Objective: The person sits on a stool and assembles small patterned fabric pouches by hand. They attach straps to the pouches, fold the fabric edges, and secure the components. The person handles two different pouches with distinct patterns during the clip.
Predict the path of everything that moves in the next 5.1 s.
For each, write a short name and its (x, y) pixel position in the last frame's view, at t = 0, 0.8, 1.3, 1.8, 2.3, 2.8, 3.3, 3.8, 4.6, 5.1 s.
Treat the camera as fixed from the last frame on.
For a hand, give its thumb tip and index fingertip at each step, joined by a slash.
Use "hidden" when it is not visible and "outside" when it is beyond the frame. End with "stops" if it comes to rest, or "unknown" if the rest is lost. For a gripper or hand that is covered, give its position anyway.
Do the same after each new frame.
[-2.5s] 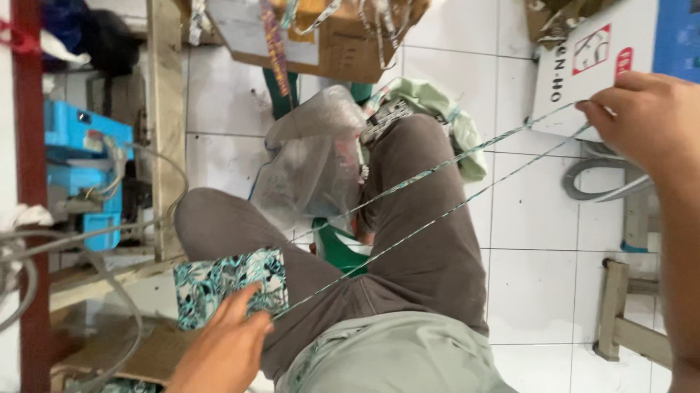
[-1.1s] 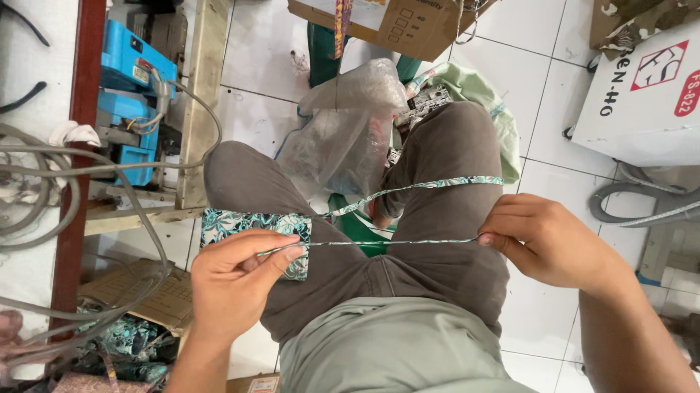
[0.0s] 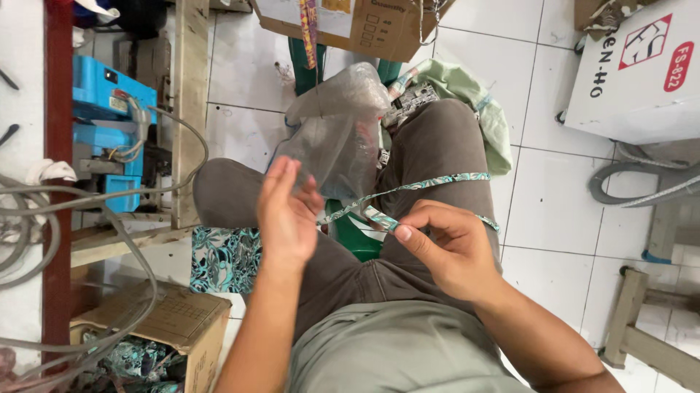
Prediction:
teal patterned fabric pouch: (238, 260) (238, 260) (245, 257) (240, 258) (312, 318) (321, 335) (323, 332) (319, 333) (332, 335) (339, 331)
thin teal patterned strap: (437, 182) (449, 183) (436, 190) (423, 198) (430, 210) (428, 213) (425, 212) (424, 211) (431, 213) (437, 208)
left hand: (286, 174)/(282, 168) (400, 242)/(401, 240) (312, 287)/(298, 260) (282, 290)/(282, 268) (338, 299)/(331, 279) (353, 313)/(354, 299) (358, 311)/(359, 288) (369, 314)/(364, 303) (383, 326)/(379, 318) (378, 327)/(369, 310)
right hand: (400, 234)/(398, 237) (415, 230)/(408, 243) (431, 222)/(435, 225) (387, 233)/(387, 234) (377, 275)/(380, 270) (379, 311)/(371, 302) (382, 302)/(376, 298) (379, 302)/(376, 297) (387, 304)/(391, 292) (377, 301)/(378, 297)

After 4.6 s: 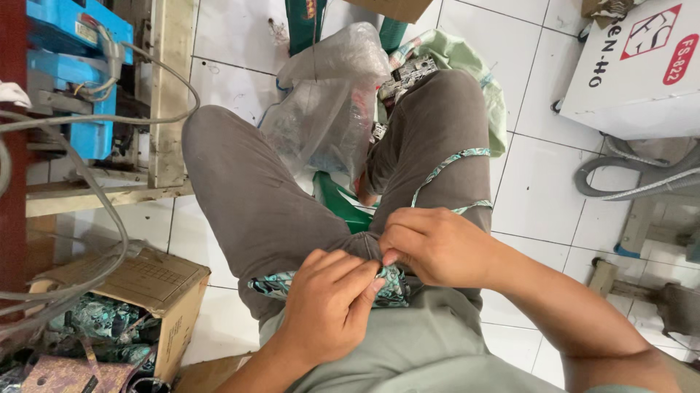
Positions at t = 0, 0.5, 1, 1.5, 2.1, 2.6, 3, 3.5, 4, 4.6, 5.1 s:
teal patterned fabric pouch: (328, 287) (336, 284) (330, 282) (333, 282) (332, 284) (330, 285) (330, 285) (333, 282) (328, 281) (335, 279) (337, 242)
thin teal patterned strap: (440, 169) (445, 167) (442, 164) (449, 165) (449, 168) (449, 167) (448, 170) (448, 171) (446, 169) (451, 174) (418, 201)
left hand: (381, 283)/(376, 274) (375, 283)/(368, 264) (369, 284)/(369, 279) (364, 285)/(366, 279) (369, 291)/(363, 289) (369, 291)/(364, 305) (369, 285)/(367, 296) (374, 293)/(367, 310) (364, 283)/(359, 294) (376, 283)/(372, 262) (312, 242)/(307, 218)
right hand: (386, 262)/(391, 249) (374, 258)/(376, 255) (356, 264)/(363, 259) (379, 266)/(365, 262) (375, 274)/(375, 270) (360, 279)/(371, 275) (374, 275)/(374, 273) (370, 276)/(376, 275) (371, 275)/(365, 270) (408, 266)/(424, 270) (434, 221)/(417, 200)

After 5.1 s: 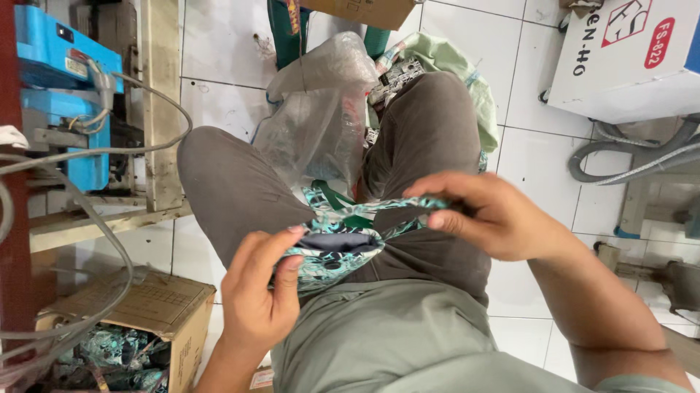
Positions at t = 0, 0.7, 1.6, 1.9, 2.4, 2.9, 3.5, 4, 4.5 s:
teal patterned fabric pouch: (326, 253) (305, 262) (315, 265) (316, 263) (318, 260) (330, 258) (314, 268) (312, 260) (315, 271)
thin teal patterned strap: (405, 204) (449, 197) (450, 182) (439, 183) (395, 166) (351, 162) (353, 188) (299, 171) (306, 235)
left hand: (303, 254)/(296, 231) (331, 282)/(312, 259) (325, 275)/(316, 258) (326, 276)/(317, 259) (336, 275)/(319, 260) (353, 274)/(338, 257) (323, 271)/(311, 263) (300, 271)/(301, 265) (301, 287)/(313, 272)
right hand: (422, 223)/(404, 204) (365, 283)/(332, 255) (370, 272)/(363, 222) (369, 260)/(351, 233) (338, 299)/(329, 254) (339, 228)/(331, 202) (336, 316)/(330, 280) (322, 279)/(312, 258) (338, 291)/(330, 259)

